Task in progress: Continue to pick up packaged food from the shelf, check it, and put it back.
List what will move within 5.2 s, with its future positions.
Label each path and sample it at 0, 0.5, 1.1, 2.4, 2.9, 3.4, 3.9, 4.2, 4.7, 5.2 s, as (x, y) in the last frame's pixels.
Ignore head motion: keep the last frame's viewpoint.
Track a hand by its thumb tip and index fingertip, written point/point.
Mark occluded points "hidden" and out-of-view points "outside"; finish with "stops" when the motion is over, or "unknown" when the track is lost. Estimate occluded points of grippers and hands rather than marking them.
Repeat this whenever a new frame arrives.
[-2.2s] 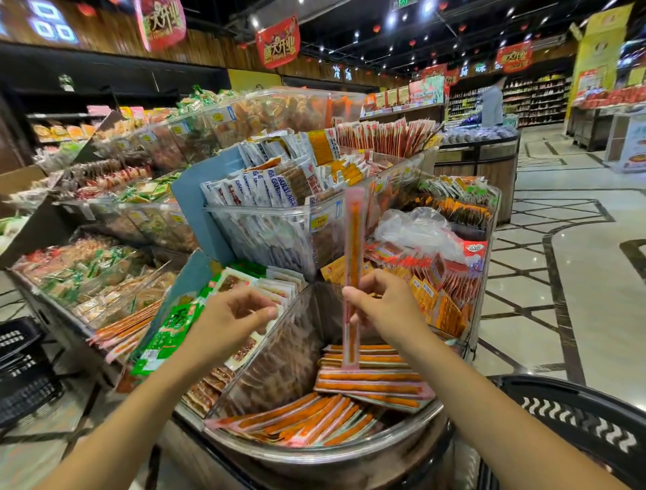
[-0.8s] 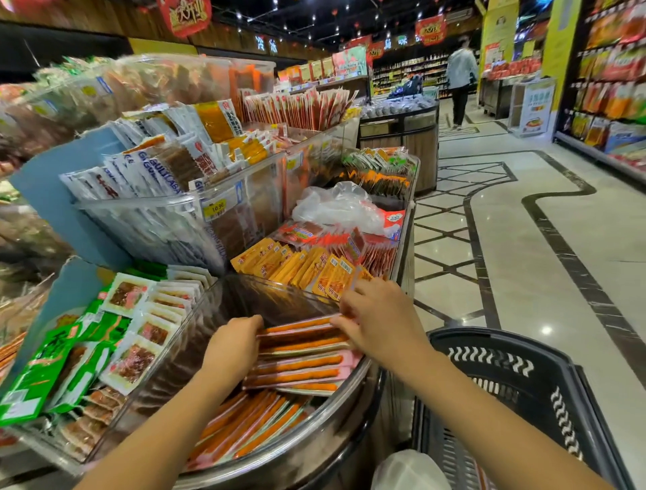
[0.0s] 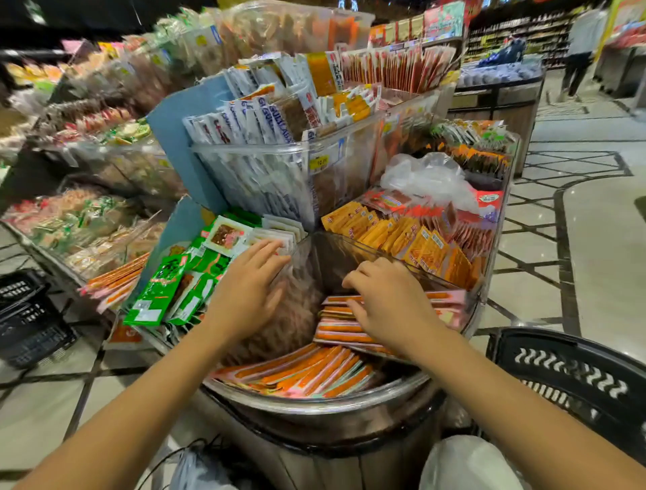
orange snack stick in teal wrapper: hidden hidden (269, 351) (351, 257) (364, 248) (316, 276) (362, 237) (395, 263) (410, 282) (407, 292)
left hand: (285, 280)/(288, 261) (279, 282)/(282, 252) (279, 283)/(283, 254) (335, 325)/(328, 323) (324, 314)/(324, 310) (284, 285)/(279, 275) (330, 302)/(328, 280) (350, 311)/(341, 303) (348, 289)/(349, 287) (352, 297)/(358, 291)
right hand: (345, 299)/(344, 284) (295, 364)/(271, 370) (275, 366)/(281, 350) (369, 223)/(364, 240) (349, 265)/(370, 289) (329, 278)/(326, 268) (361, 229)/(368, 239) (411, 230)/(409, 240) (443, 265)/(438, 261) (430, 284)/(444, 280)

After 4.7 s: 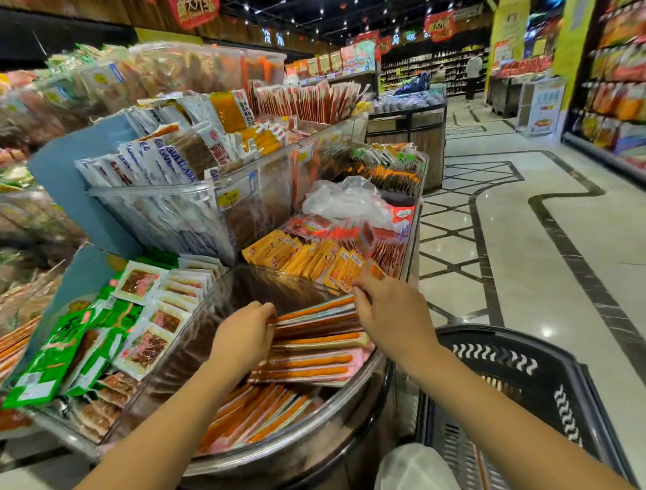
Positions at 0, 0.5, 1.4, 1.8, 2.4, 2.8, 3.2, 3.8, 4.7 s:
orange snack stick in teal wrapper: (316, 309) (319, 318) (259, 336) stops
orange snack stick in pink wrapper: hidden hidden hidden (235, 431) (235, 431) (224, 430) (198, 386) (246, 339) (274, 293)
left hand: (274, 320)/(276, 318) (281, 328)/(287, 320) (189, 331)/(188, 309) (189, 329)/(188, 308) (190, 329)/(188, 306) (190, 329)/(187, 308) (190, 330)/(190, 308) (192, 332)/(193, 315) (251, 363)/(251, 357)
right hand: (353, 286)/(350, 282) (347, 305)/(360, 298) (251, 402)/(226, 412) (249, 425)/(218, 425) (234, 431)/(229, 424) (226, 425)/(215, 420) (197, 401)/(197, 385) (259, 257)/(247, 286) (272, 279)/(280, 293)

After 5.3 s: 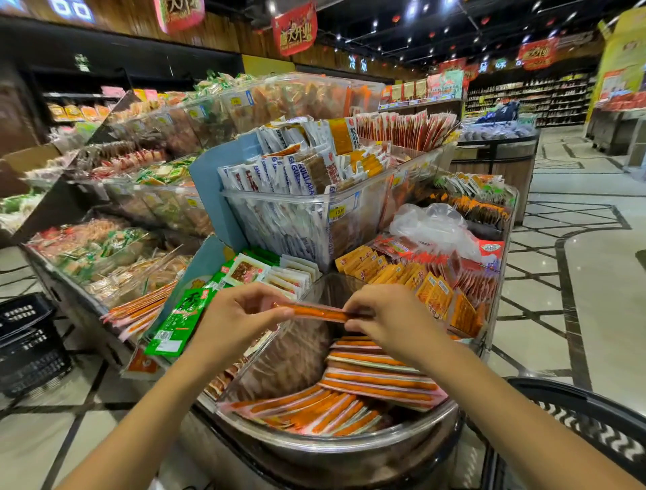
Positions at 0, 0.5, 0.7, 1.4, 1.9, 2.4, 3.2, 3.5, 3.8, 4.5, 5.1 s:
orange snack stick in pink wrapper: (328, 314) (377, 295) (387, 301) (390, 329) (415, 332) (390, 339) stops
orange snack stick in pink wrapper: hidden hidden hidden hidden hidden hidden (321, 424) (317, 420) (303, 416) (367, 337) (383, 318)
left hand: (293, 313)/(289, 306) (331, 350)/(334, 338) (351, 356)/(352, 343) (343, 341)/(339, 334) (353, 329)/(357, 334) (327, 314)/(335, 307) (298, 320)/(297, 299) (299, 319)/(298, 298) (300, 320)/(298, 298) (302, 323)/(299, 298) (367, 382)/(366, 366)
right hand: (343, 323)/(340, 312) (370, 288)/(367, 294) (376, 299)/(376, 305) (438, 302)/(426, 289) (438, 331)/(448, 319) (399, 323)/(402, 315) (330, 414)/(306, 409) (317, 421)/(310, 410) (304, 418)/(299, 407) (368, 280)/(364, 302) (410, 246)/(382, 271)

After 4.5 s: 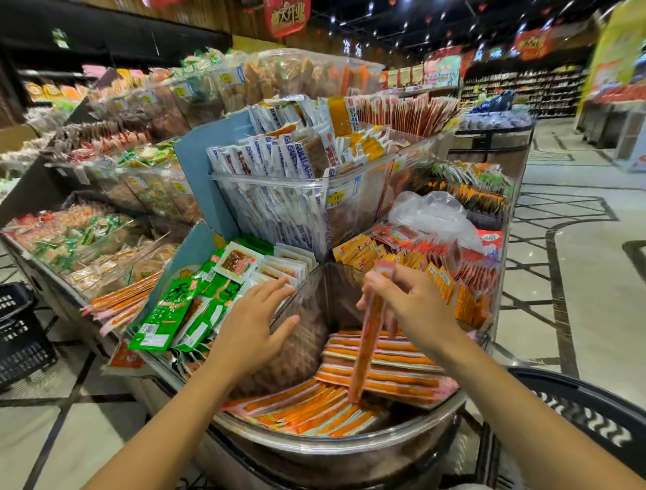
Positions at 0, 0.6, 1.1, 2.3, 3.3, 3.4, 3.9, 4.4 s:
orange snack stick in pink wrapper: (369, 331) (387, 311) (375, 301) (341, 294) (397, 325) (400, 328) (428, 322) (423, 331)
left hand: (299, 316)/(295, 290) (368, 379)/(367, 361) (352, 359)/(354, 364) (293, 284)/(294, 277) (344, 349)/(341, 343) (343, 347)/(337, 341) (353, 320)/(354, 320) (356, 326)/(363, 323)
right hand: (371, 271)/(366, 295) (417, 234)/(386, 261) (392, 249)/(374, 264) (346, 302)/(349, 298) (438, 273)/(421, 293) (440, 283)/(420, 299) (435, 316)/(445, 310) (430, 321)/(441, 313)

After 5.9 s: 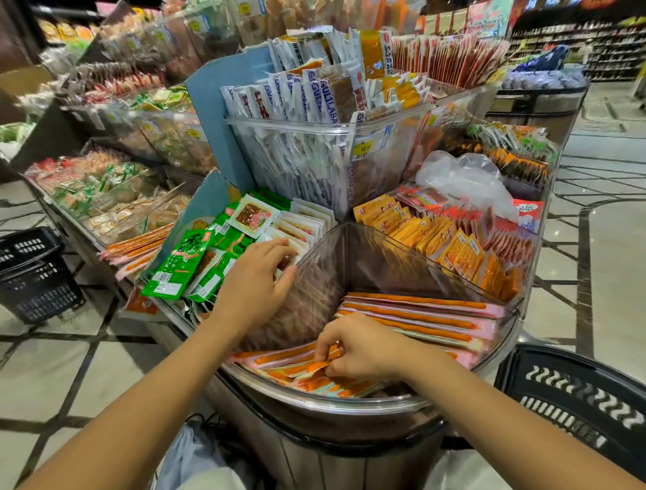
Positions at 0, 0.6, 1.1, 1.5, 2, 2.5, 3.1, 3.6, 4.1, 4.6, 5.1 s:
orange snack stick in pale green wrapper: (321, 365) (327, 327) (386, 282) (405, 287) (408, 269) (419, 246) (375, 222) (438, 262) (462, 291) (489, 292) (472, 297)
left hand: (295, 266)/(295, 256) (293, 267)/(294, 259) (295, 266)/(296, 258) (333, 285)/(333, 275) (361, 318)/(359, 319) (343, 315)/(339, 314) (305, 225)/(295, 222) (362, 317)/(362, 304) (366, 302)/(371, 292) (379, 285)/(384, 284) (374, 285)/(382, 273)
right hand: (323, 367)/(313, 360) (305, 351)/(326, 336) (391, 229)/(369, 249) (435, 204)/(394, 229) (378, 265)/(378, 265) (391, 257)/(409, 277) (349, 256)/(356, 253) (395, 252)/(399, 263) (469, 261)/(449, 263) (466, 287)/(472, 278) (449, 284)/(453, 280)

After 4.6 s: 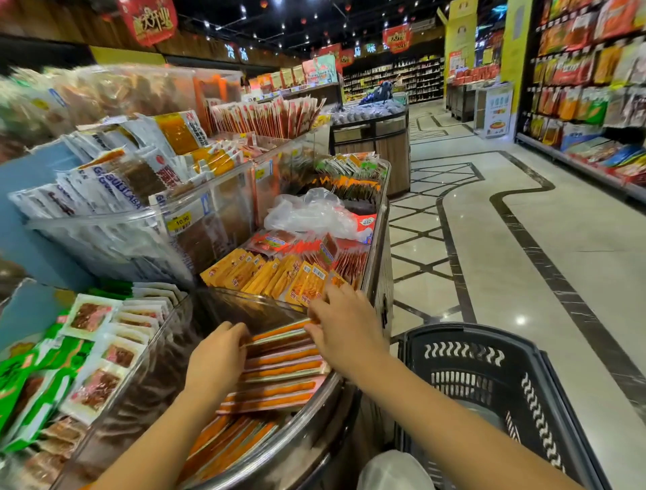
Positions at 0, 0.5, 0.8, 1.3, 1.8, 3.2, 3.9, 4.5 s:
orange snack stick in pale green wrapper: (278, 331) (256, 344) (198, 369) (198, 369) (198, 369) (198, 369) hidden hidden
orange snack stick in pink wrapper: hidden hidden hidden (185, 475) (186, 469) (229, 340) (233, 323) (168, 343)
left hand: (246, 338)/(251, 335) (237, 342)/(244, 326) (167, 345)/(176, 329) (154, 366)/(153, 328) (157, 364)/(153, 329) (215, 396)/(222, 389) (185, 391)/(183, 389) (91, 333)/(87, 328)
right hand: (301, 319)/(308, 307) (285, 322)/(292, 315) (231, 346)/(233, 344) (197, 461)/(174, 462) (187, 468)/(174, 467) (249, 259)/(220, 289) (226, 323)/(243, 351) (183, 360)/(184, 350)

